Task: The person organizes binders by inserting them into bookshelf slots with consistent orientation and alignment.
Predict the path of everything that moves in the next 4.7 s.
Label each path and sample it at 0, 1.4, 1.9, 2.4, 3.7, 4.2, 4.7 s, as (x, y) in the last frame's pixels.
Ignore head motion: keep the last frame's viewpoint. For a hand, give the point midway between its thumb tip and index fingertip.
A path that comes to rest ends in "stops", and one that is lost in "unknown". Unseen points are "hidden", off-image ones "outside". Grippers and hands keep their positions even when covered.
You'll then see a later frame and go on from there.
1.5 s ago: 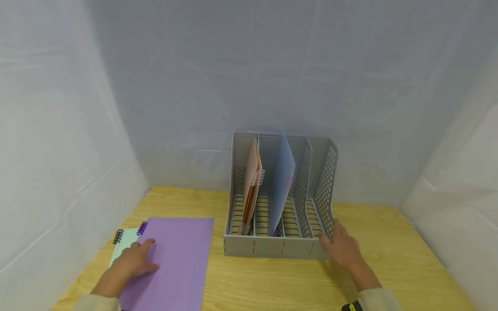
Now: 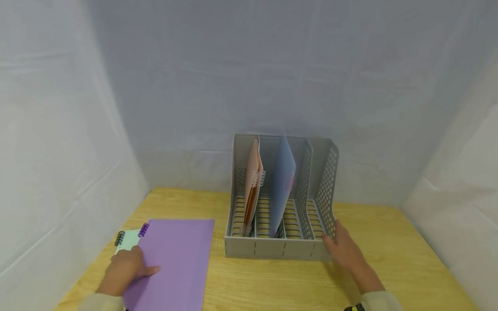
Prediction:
purple spiral binder: (171, 267) (173, 268) (172, 265) (170, 264) (169, 261) (171, 255) (172, 249)
left hand: (145, 259) (142, 260) (142, 256) (138, 246) (145, 246) (150, 240) (152, 231)

